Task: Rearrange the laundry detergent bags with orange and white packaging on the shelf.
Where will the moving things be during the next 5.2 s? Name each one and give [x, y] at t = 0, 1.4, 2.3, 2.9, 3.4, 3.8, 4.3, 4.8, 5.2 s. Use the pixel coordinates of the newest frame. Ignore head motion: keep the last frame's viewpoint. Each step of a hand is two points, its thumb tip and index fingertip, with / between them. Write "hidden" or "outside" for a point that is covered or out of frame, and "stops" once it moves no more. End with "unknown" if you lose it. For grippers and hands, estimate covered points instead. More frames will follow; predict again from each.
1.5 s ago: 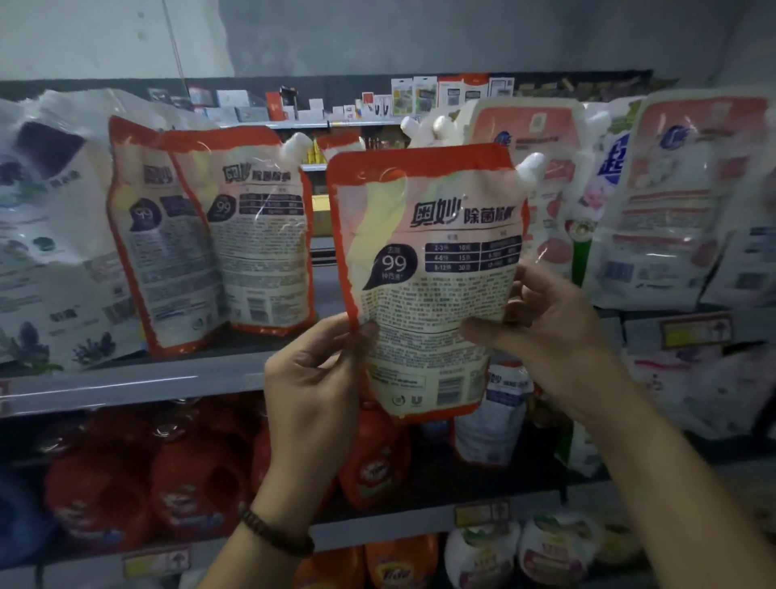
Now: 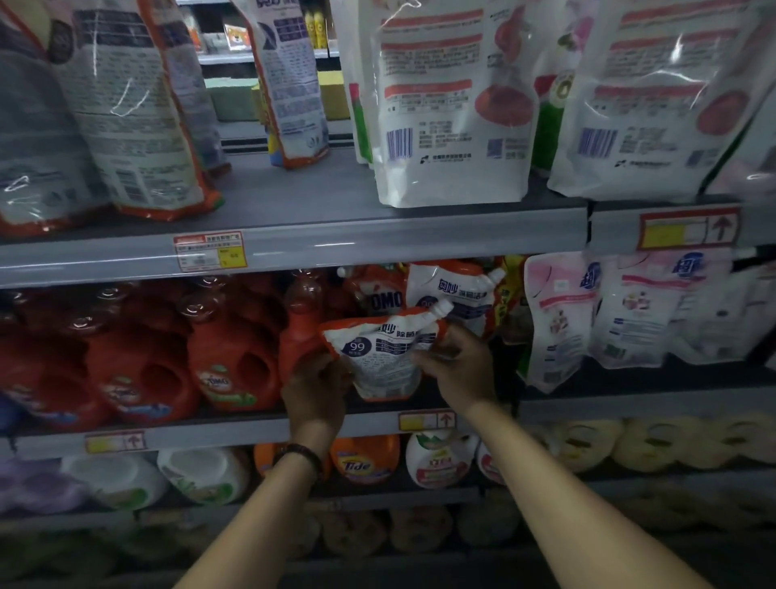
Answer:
orange and cream detergent pouch: [384, 352] [378, 347] [379, 347] [365, 351] stops
orange and white detergent pouch: [451, 304] [457, 319] [466, 328] [509, 349] [457, 350] [320, 292] [99, 123] outside [129, 15]
left hand: [340, 361]/[351, 365] [425, 387]/[425, 373] [452, 376]/[444, 352] [467, 380]/[447, 344] [440, 402]/[426, 347] [331, 349]/[316, 304] [175, 238]/[156, 194] [144, 75]/[100, 31] [187, 76]/[151, 77]
right hand: [413, 355]/[422, 345] [464, 323]/[481, 303] [479, 334]/[479, 343] [540, 347]/[534, 349] [516, 335]/[502, 323] [394, 262]/[380, 226] [212, 82]/[214, 58] [146, 189]/[198, 55] [175, 191]/[205, 89]

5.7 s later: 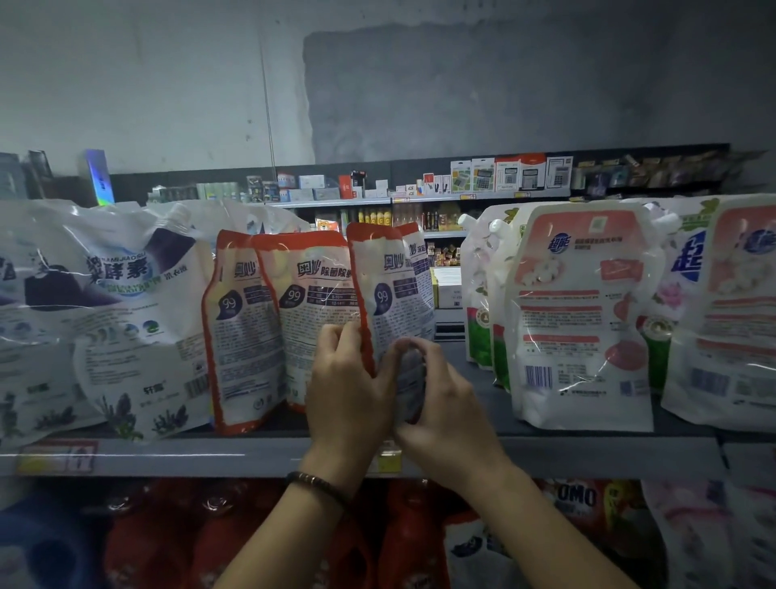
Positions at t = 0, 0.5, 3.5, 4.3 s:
orange and white detergent pouch: [394, 316] [397, 317] [344, 322] [344, 322]
orange OMO detergent pouch: [315, 310] [317, 316] [506, 508] outside
left hand: [400, 333]/[375, 348] [362, 326]/[297, 305] [507, 492]/[508, 487] outside/[566, 549]
right hand: [375, 410]/[406, 338] [375, 409]/[408, 333] [571, 449]/[548, 431] [676, 551]/[661, 536]

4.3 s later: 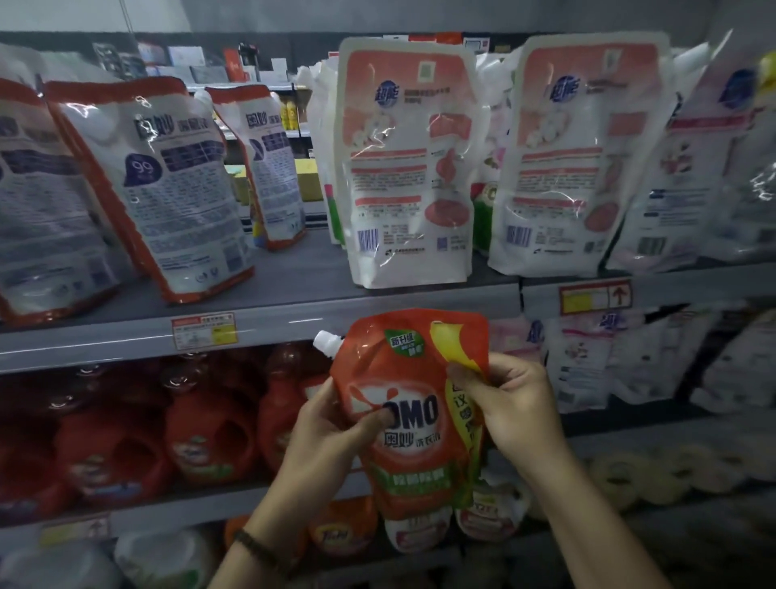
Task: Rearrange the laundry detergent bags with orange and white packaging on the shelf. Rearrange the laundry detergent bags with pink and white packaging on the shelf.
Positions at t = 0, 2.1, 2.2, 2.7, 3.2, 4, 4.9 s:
orange OMO detergent pouch: [410, 413] [441, 401] stops
pink and white detergent pouch: [519, 340] [519, 340] [519, 340] [519, 340] [519, 340] [524, 370] [525, 373]
left hand: [388, 412]/[381, 381] [409, 388]/[413, 400] [404, 388]/[409, 400] [397, 390]/[398, 387] [408, 406]/[407, 405] [547, 401]/[508, 374] [527, 376]/[514, 364]
right hand: [454, 366]/[445, 356] [475, 375]/[471, 388] [474, 376]/[469, 387] [478, 376]/[472, 381] [494, 383]/[488, 380] [577, 393]/[574, 390] [587, 410]/[579, 411]

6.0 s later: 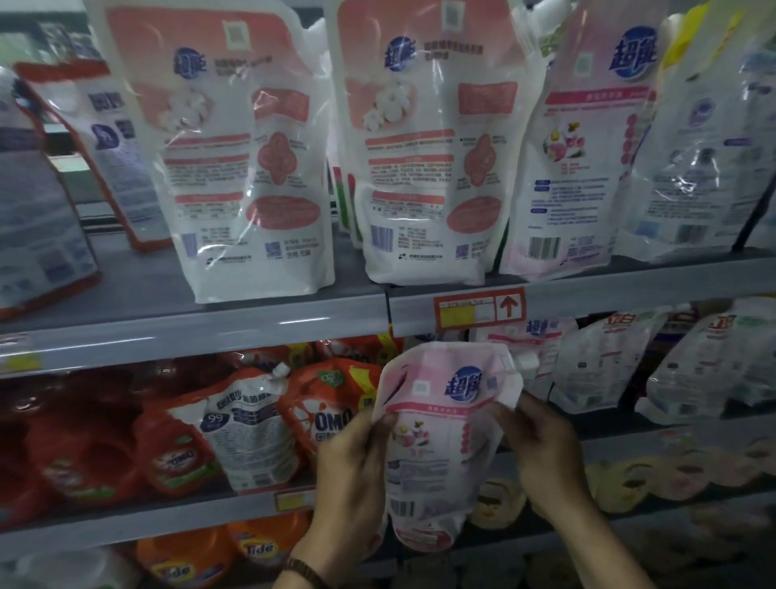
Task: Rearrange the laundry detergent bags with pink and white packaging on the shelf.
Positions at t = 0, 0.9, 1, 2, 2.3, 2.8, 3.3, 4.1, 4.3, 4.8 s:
pink and white detergent pouch: [444, 443] [227, 328] [188, 308] [71, 156] [93, 182] [104, 186] [96, 197] stops
salmon and white detergent pouch: [230, 152] [230, 152] [230, 152] [230, 152] [230, 152] [230, 152] [230, 152] [230, 152] [235, 173] [240, 177]
left hand: [388, 414]/[406, 411] [81, 300]/[117, 303] [10, 270]/[43, 288] outside outside outside outside [165, 260]/[155, 205] [169, 264]/[160, 226] [163, 266]/[158, 224]
right hand: [495, 406]/[484, 393] [251, 268]/[240, 271] [183, 241]/[197, 252] [68, 103]/[53, 113] [91, 137]/[63, 143] [105, 144]/[120, 136] [228, 129]/[242, 120] [288, 170]/[308, 158] [288, 169]/[280, 160] [272, 158]/[285, 169]

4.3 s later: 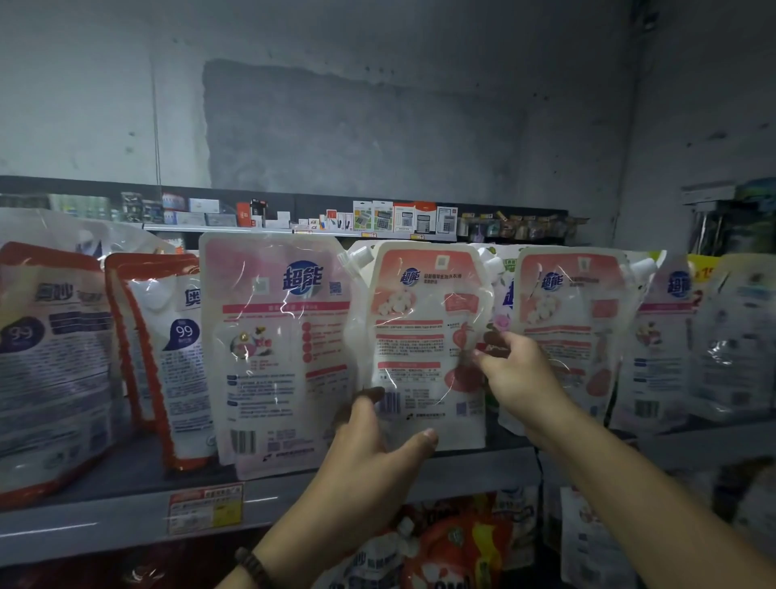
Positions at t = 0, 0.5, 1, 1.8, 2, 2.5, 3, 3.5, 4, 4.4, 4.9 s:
salmon and white detergent pouch: [428, 345] [437, 351] [453, 344] [567, 379] [598, 410] [626, 497] [605, 547] [576, 557] [562, 565] [560, 569] [558, 561]
left hand: [432, 422]/[396, 388] [433, 424]/[397, 386] [424, 387]/[396, 361] [486, 401]/[502, 403] [517, 435]/[526, 426] [546, 507]/[557, 503] [540, 557]/[552, 565] [509, 562]/[524, 572] [502, 576]/[511, 585] [508, 580]/[513, 584] outside
right hand: [469, 344]/[464, 338] [467, 338]/[469, 345] [502, 327]/[496, 318] [636, 368]/[617, 354] [662, 398]/[642, 392] [681, 476]/[666, 472] [644, 528]/[635, 520] [615, 539]/[601, 538] [599, 545]/[591, 545] [594, 547]/[583, 555] [598, 548]/[591, 549]

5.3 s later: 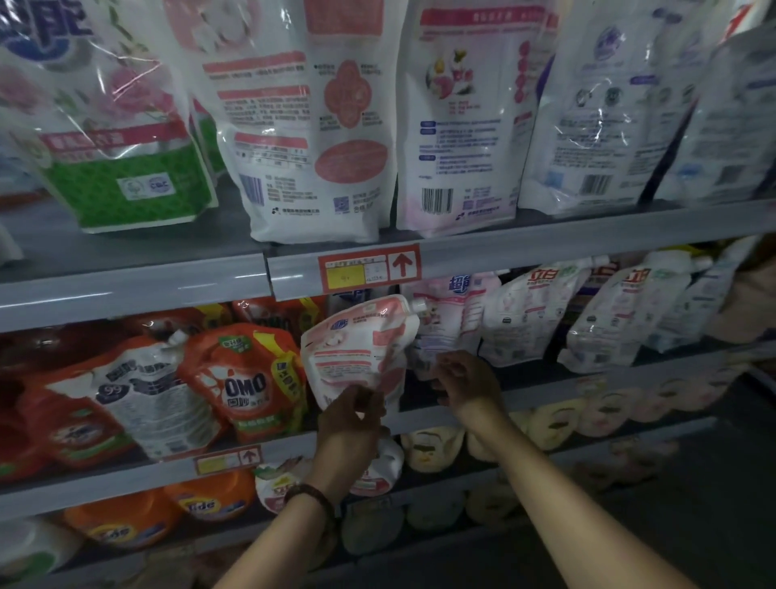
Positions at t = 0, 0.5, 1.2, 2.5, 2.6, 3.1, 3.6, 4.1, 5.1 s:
pink and white detergent pouch: [449, 322] [449, 322] [450, 321] [452, 333] [453, 333] [448, 336] [444, 359] [425, 381] [276, 330]
left hand: [377, 393]/[379, 402] [461, 365]/[445, 336] [489, 325]/[440, 299] [467, 330]/[456, 336] [468, 328]/[457, 342] [441, 346]/[459, 346] [425, 359]/[428, 349] [392, 375]/[401, 392] [120, 298]/[183, 293]
right hand: [436, 364]/[435, 360] [471, 365]/[464, 365] [499, 372]/[494, 377] [492, 335]/[479, 319] [492, 335]/[480, 318] [494, 330]/[487, 321] [500, 324]/[499, 328] [501, 336]/[493, 351] [380, 230]/[368, 272]

